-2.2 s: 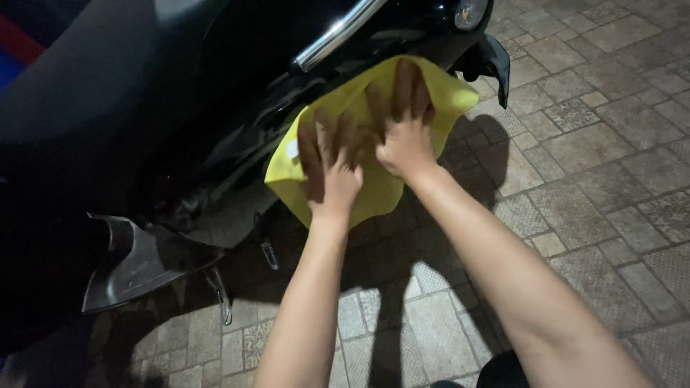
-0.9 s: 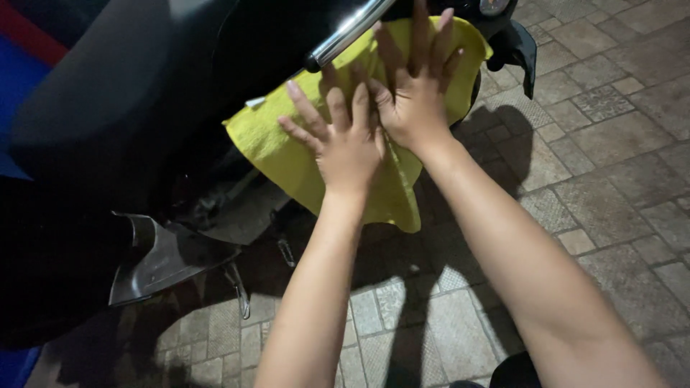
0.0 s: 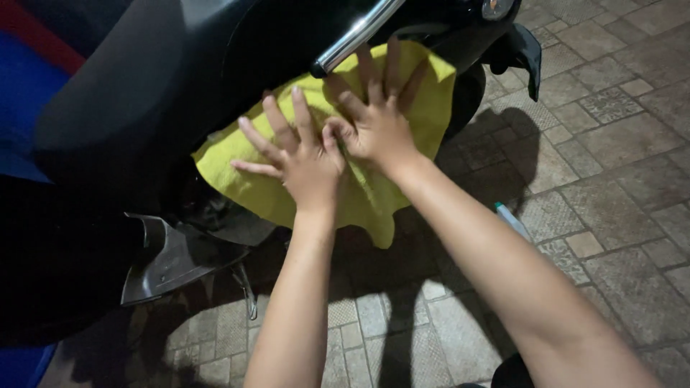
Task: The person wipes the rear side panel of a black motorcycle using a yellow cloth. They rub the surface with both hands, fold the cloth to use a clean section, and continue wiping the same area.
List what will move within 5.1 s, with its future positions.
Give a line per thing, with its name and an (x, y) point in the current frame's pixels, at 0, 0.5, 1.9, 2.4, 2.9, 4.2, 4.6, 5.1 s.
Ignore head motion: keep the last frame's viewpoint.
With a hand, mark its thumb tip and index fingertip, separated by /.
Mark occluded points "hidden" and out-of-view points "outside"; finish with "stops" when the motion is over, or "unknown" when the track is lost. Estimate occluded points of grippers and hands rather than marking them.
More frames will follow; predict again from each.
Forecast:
yellow cloth: (336, 142) (377, 117) (320, 162) (322, 169) (300, 172) (279, 211) (281, 185) (274, 187)
left hand: (330, 121)/(294, 92) (402, 85)/(373, 50) (313, 151)/(289, 121) (321, 152)/(304, 120) (292, 148)/(258, 119) (265, 201)/(218, 201) (274, 167)/(245, 145) (265, 162)/(221, 139)
right hand: (325, 120)/(330, 103) (389, 69)/(396, 20) (314, 143)/(309, 100) (320, 143)/(323, 95) (288, 143)/(281, 93) (296, 197)/(270, 177) (286, 154)/(271, 108) (254, 168)/(248, 134)

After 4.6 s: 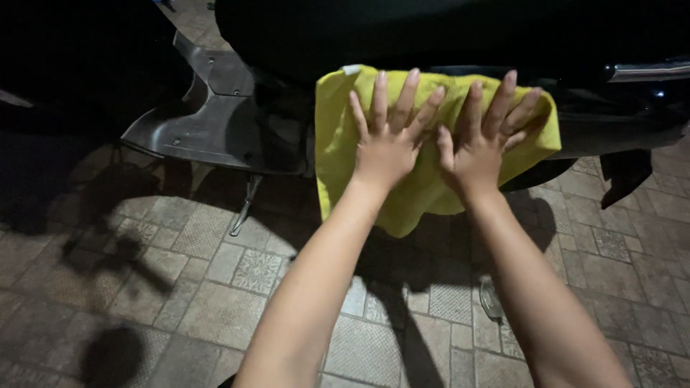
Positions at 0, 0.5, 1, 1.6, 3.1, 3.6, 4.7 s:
yellow cloth: (427, 143) (424, 141) (383, 152) (379, 168) (405, 140) (382, 154) (424, 137)
left hand: (433, 126)/(445, 93) (419, 118)/(411, 77) (371, 131)/(359, 96) (374, 150)/(351, 122) (397, 120)/(386, 80) (385, 140)/(367, 108) (427, 119)/(421, 76)
right hand: (438, 122)/(475, 80) (430, 115)/(456, 87) (381, 145)/(394, 95) (375, 163)/(382, 127) (399, 132)/(420, 78) (379, 144)/(385, 105) (431, 120)/(456, 78)

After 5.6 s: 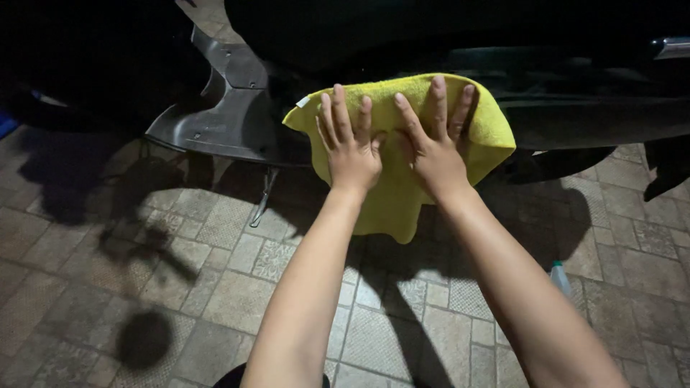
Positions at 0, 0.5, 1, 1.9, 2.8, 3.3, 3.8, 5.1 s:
yellow cloth: (397, 149) (423, 158) (479, 136) (527, 125) (560, 129) (542, 139) (528, 137) (568, 155)
left hand: (386, 130)/(369, 98) (419, 145)/(412, 112) (477, 126)/(487, 76) (514, 120)/(535, 60) (584, 121)/(597, 78) (576, 144)/(601, 122) (537, 131)/(561, 93) (585, 155)/(617, 128)
right hand: (394, 134)/(395, 99) (441, 151)/(445, 120) (494, 124)/(526, 82) (536, 113)/(560, 87) (614, 104)/(656, 72) (583, 121)/(637, 110) (545, 106)/(600, 79) (599, 140)/(652, 132)

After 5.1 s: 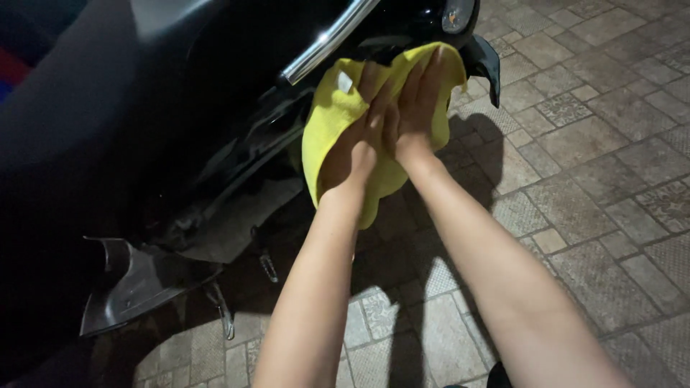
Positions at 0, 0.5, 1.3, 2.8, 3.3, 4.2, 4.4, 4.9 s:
yellow cloth: (375, 124) (308, 162) (307, 142) (316, 151) (317, 130) (359, 109) (360, 106) (319, 155)
left hand: (386, 116)/(390, 76) (301, 153)/(300, 123) (295, 139)/(258, 95) (302, 155)/(283, 118) (312, 131)/(280, 86) (367, 98)/(350, 66) (370, 99)/(356, 66) (312, 157)/(305, 125)
right hand: (391, 92)/(426, 56) (304, 137)/(326, 94) (302, 107)/(305, 60) (316, 124)/(327, 77) (318, 104)/(320, 47) (373, 71)/(390, 25) (374, 78)/(398, 30) (310, 127)/(330, 81)

